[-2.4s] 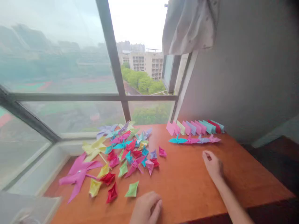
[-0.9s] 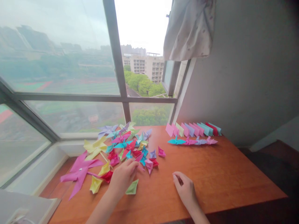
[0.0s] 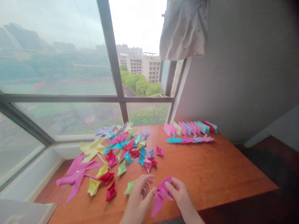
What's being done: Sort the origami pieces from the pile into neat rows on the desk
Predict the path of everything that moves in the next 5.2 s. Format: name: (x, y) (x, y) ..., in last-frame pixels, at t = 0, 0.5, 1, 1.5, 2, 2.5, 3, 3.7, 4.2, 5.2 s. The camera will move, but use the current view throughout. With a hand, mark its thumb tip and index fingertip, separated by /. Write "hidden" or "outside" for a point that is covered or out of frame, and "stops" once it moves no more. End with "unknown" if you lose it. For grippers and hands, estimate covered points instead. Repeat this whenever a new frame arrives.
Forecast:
magenta paper crane: (162, 193) (169, 194) (163, 181) (198, 158) (220, 138) (219, 140) (217, 137) stops
red paper crane: (129, 147) (129, 147) (129, 147) (129, 147) (129, 147) (129, 147) (129, 147) (129, 147) (129, 147) (156, 161)
left hand: (157, 188)/(156, 180) (164, 203)/(164, 209) (159, 188)/(157, 198) (162, 195)/(161, 203) (161, 192)/(158, 202) (161, 192)/(158, 201) (160, 192)/(158, 202) (161, 193)/(160, 201) (134, 158)/(135, 158) (153, 174)/(157, 173)
right hand: (165, 183)/(164, 190) (174, 183)/(173, 182) (175, 186)/(173, 185) (201, 163)/(202, 166) (222, 141)/(222, 142) (223, 143)/(222, 144) (217, 141)/(217, 141) (187, 159)/(186, 159) (169, 174)/(167, 174) (171, 175)/(167, 172)

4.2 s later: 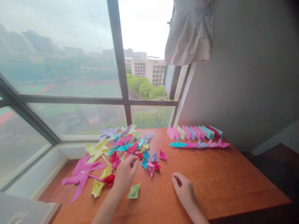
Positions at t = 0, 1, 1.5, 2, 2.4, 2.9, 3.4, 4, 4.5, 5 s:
red paper crane: (133, 149) (160, 165) (172, 196) (172, 203) (164, 187) (182, 174) (187, 151) stops
left hand: (138, 160)/(139, 161) (158, 178)/(162, 178) (164, 204)/(166, 190) (166, 206)/(164, 213) (160, 190)/(159, 197) (164, 199)/(163, 207) (164, 202)/(163, 212) stops
right hand: (173, 179)/(171, 179) (175, 181)/(171, 177) (179, 194)/(176, 199) (181, 192)/(180, 191) (178, 196)/(176, 194) (187, 179)/(185, 180) (190, 154)/(191, 158) (188, 153)/(188, 156) (187, 154)/(188, 156) (158, 143)/(157, 143)

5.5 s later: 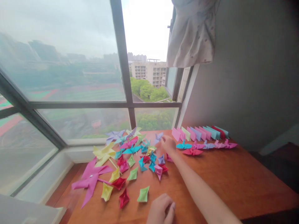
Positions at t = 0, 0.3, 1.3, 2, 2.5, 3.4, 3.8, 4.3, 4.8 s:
lavender paper crane: (158, 138) (171, 155) (176, 192) (178, 198) (175, 192) (213, 162) (207, 153) (207, 151) (207, 150)
left hand: (172, 205)/(173, 214) (172, 200)/(173, 210) (171, 199)/(170, 209) (173, 204)/(170, 211) (169, 196)/(168, 204) (173, 199)/(171, 210) stops
right hand: (162, 139)/(161, 140) (176, 156)/(175, 158) (189, 192)/(185, 187) (189, 192)/(188, 190) (190, 190)/(188, 190) (216, 165)/(217, 166) (211, 157)/(211, 156) (207, 155)/(207, 153) (207, 155)/(208, 152)

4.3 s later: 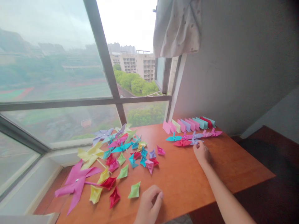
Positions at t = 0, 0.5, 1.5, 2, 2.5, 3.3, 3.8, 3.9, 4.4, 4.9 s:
pale blue paper crane: (136, 139) (136, 139) (136, 139) (136, 139) (176, 169) (172, 189) (166, 184) (164, 181) (171, 176) (212, 147)
left hand: (163, 193)/(161, 203) (163, 193)/(161, 203) (136, 152)/(136, 149) (135, 148)/(137, 144) (159, 184)/(170, 169) (169, 194)/(167, 199) (161, 187)/(160, 193) (159, 185)/(158, 190) (164, 186)/(164, 194) (165, 191)/(164, 198)
right hand: (196, 145)/(196, 143) (196, 145)/(196, 142) (179, 164)/(177, 162) (180, 164)/(178, 162) (184, 165)/(176, 168) (175, 179)/(171, 180) (183, 176)/(181, 176) (183, 178)/(181, 178) (177, 182)/(175, 185) (215, 151)/(215, 153)

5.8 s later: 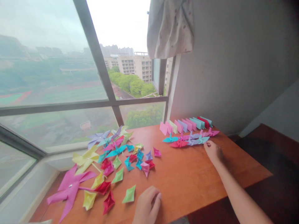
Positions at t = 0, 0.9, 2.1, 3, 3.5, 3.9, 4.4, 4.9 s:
turquoise paper crane: (117, 151) (117, 151) (117, 149) (169, 189) (171, 199) (162, 184) (180, 174) (216, 144)
left hand: (161, 195)/(160, 204) (142, 175)/(145, 176) (117, 148)/(119, 147) (159, 193)/(159, 182) (164, 204)/(165, 207) (158, 188)/(158, 193) (165, 190)/(165, 199) (165, 190)/(164, 200)
right hand: (205, 144)/(205, 144) (177, 169)/(176, 171) (177, 169)/(175, 172) (172, 186)/(172, 184) (179, 186)/(177, 183) (182, 183)/(181, 182) (184, 178)/(184, 182) (219, 146)/(220, 146)

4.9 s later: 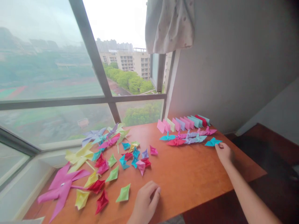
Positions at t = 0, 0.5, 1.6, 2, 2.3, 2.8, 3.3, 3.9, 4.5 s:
turquoise paper crane: (213, 142) (210, 137) stops
magenta paper crane: (109, 142) (109, 142) (109, 142) (109, 142) (110, 142) (116, 147) (162, 189) (164, 207) (155, 188)
left hand: (160, 189)/(159, 199) (159, 188)/(158, 198) (157, 185)/(160, 186) (113, 149)/(114, 146) (109, 145)/(111, 145) (113, 151)/(115, 147) (164, 206)/(166, 200) (161, 213)/(162, 218) (154, 193)/(153, 200)
right hand: (216, 145)/(217, 145) (211, 140)/(211, 139) (178, 160)/(177, 161) (169, 168)/(168, 170) (169, 167)/(168, 170) (169, 167)/(168, 169) (169, 186)/(167, 186) (172, 196)/(170, 192) (168, 194)/(166, 193)

